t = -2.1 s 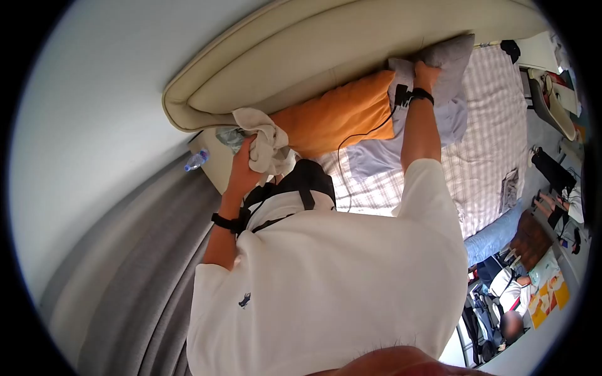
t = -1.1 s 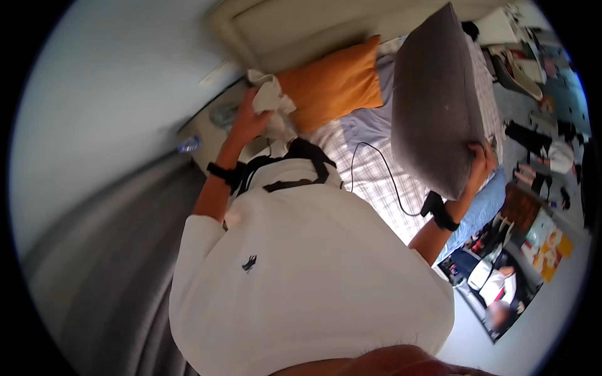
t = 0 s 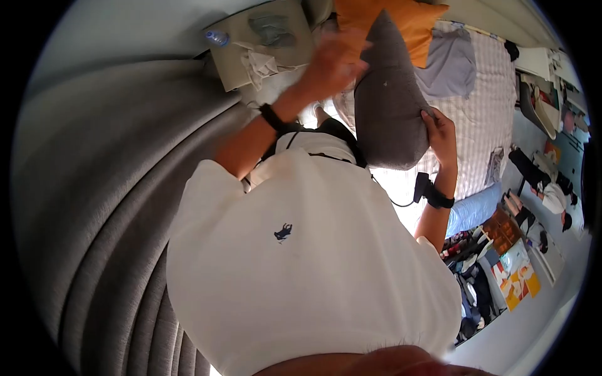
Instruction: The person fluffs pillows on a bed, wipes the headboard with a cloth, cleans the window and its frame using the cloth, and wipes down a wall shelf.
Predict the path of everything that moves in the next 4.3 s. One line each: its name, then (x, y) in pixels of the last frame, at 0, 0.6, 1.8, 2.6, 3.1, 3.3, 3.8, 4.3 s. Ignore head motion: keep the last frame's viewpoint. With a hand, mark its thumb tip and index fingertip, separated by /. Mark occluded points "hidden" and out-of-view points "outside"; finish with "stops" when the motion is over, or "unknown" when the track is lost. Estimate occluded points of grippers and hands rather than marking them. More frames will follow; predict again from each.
gray plush cushion: (388, 102) (382, 118) (371, 195) (363, 204) (368, 204) (365, 205) (384, 214) (394, 215)
left hand: (363, 67)/(370, 48) (327, 94)/(335, 86) (356, 159)/(361, 150) (377, 232)/(395, 230) (371, 176)/(380, 167) (364, 162)/(370, 154) (331, 138)/(332, 133) (389, 186)/(398, 179)
right hand: (423, 114)/(418, 109) (412, 137)/(415, 128) (397, 213)/(403, 205) (382, 229)/(388, 220) (380, 227)/(387, 221) (375, 234)/(383, 229) (399, 252)/(405, 246) (419, 249)/(428, 245)

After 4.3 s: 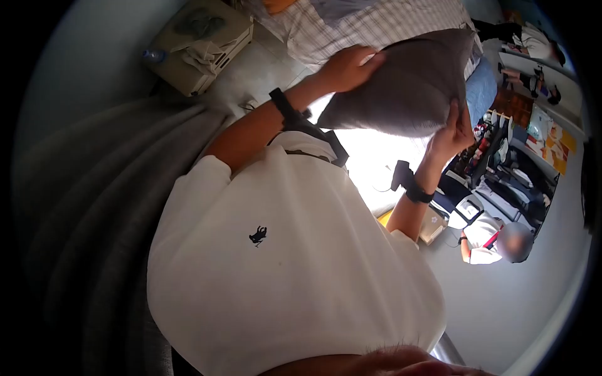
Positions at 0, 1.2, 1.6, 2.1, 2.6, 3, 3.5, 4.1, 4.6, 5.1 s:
gray plush cushion: (404, 86) (393, 60) (362, 55) (342, 60) (430, 51) (446, 55) (456, 54) (441, 53) (415, 53) (416, 53)
left hand: (377, 60)/(381, 52) (358, 97)/(357, 80) (324, 120)/(324, 97) (275, 47)/(262, 44) (322, 53)/(330, 23) (406, 14)/outside outside outside (405, 51)/(423, 29) (451, 49)/(459, 35)
right hand: (455, 104)/(460, 96) (461, 57)/(448, 27) (423, 72)/(399, 60) (404, 85)/(397, 72) (481, 100)/(466, 76) (487, 121)/(475, 95) (493, 127)/(494, 104) (479, 115)/(476, 96) (448, 79)/(439, 63) (463, 78)/(451, 59)

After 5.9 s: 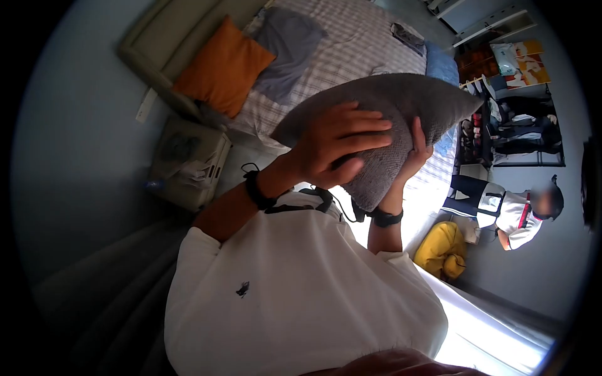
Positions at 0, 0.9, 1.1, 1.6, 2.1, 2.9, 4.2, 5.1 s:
gray plush cushion: (378, 127) (356, 164) (331, 163) (294, 107) (322, 85) (285, 82) (286, 58) (157, 123)
left hand: (363, 163)/(385, 142) (226, 129)/(256, 122) (227, 164)/(250, 158) (241, 174)/(223, 143) (297, 118)/(304, 107) (277, 79)/(281, 70) (260, 56)/(263, 59) (152, 147)/(147, 130)
right hand: (409, 127)/(410, 116) (425, 205)/(414, 175) (397, 206)/(388, 178) (356, 162)/(357, 142) (363, 96)/(374, 80) (301, 90)/(300, 80) (309, 87)/(308, 80) (191, 127)/(182, 94)

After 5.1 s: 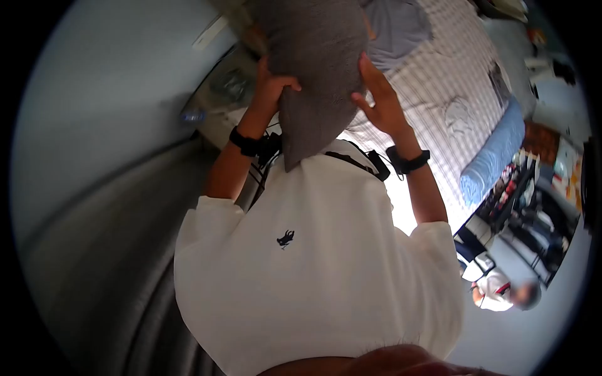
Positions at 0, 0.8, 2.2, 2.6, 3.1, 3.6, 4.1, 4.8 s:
gray plush cushion: (315, 66) (252, 191) (351, 231) (349, 225) (346, 224) (360, 268) (375, 271) (368, 259)
left hand: (294, 84)/(290, 62) (241, 205)/(230, 182) (343, 240)/(353, 218) (341, 237)/(348, 205) (339, 232)/(346, 207) (333, 264)/(346, 255) (331, 282)/(341, 286) (318, 258)/(330, 254)
right hand: (352, 95)/(361, 61) (342, 174)/(342, 163) (407, 230)/(418, 224) (424, 223)/(429, 217) (379, 230)/(385, 221) (393, 293)/(406, 260) (419, 258)/(415, 234) (434, 259)/(435, 247)

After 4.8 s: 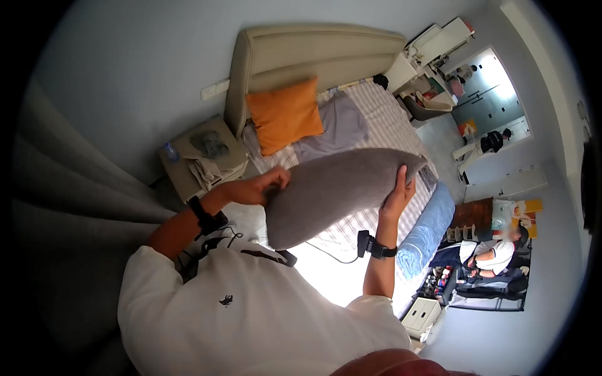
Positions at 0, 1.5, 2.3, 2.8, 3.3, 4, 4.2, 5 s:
gray plush cushion: (337, 190) (342, 216) (316, 227) (335, 182) (360, 187) (374, 193) (370, 195) (392, 158)
left hand: (275, 206)/(293, 188) (331, 233)/(347, 213) (292, 222)/(319, 209) (289, 166)/(297, 164) (312, 164)/(325, 161) (357, 171)/(357, 151) (354, 168)/(343, 157) (379, 161)/(381, 155)
right hand: (404, 167)/(399, 162) (349, 204)/(358, 220) (376, 227)/(366, 222) (409, 225)/(412, 216) (380, 247)/(390, 226) (380, 240)/(390, 229) (384, 239)/(393, 229) (408, 163)/(405, 159)

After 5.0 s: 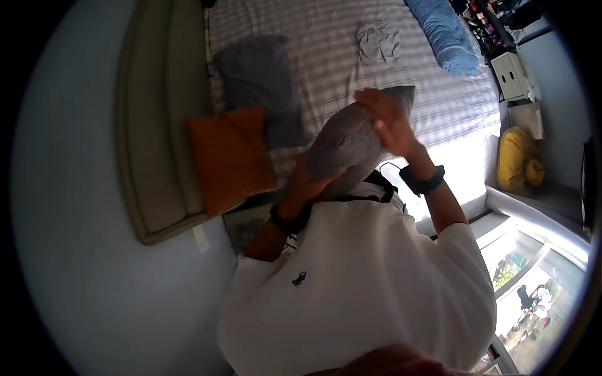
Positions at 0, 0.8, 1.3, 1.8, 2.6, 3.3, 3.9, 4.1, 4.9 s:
gray plush cushion: (350, 139) (365, 106) (419, 86) (414, 100) (396, 73) (415, 85) (380, 98) (383, 96) (385, 100)
left hand: (345, 171)/(335, 147) (294, 137)/(288, 124) (369, 120)/(358, 94) (381, 132)/(376, 98) (330, 103)/(276, 56) (402, 123)/(382, 80) (375, 127)/(353, 111) (373, 127)/(351, 110) (368, 129)/(340, 120)
right hand: (376, 123)/(362, 100) (429, 80)/(424, 79) (392, 106)/(410, 86) (446, 93)/(442, 73) (465, 60)/(441, 54) (391, 98)/(389, 82) (398, 123)/(397, 97) (400, 120)/(398, 93) (390, 127)/(380, 100)

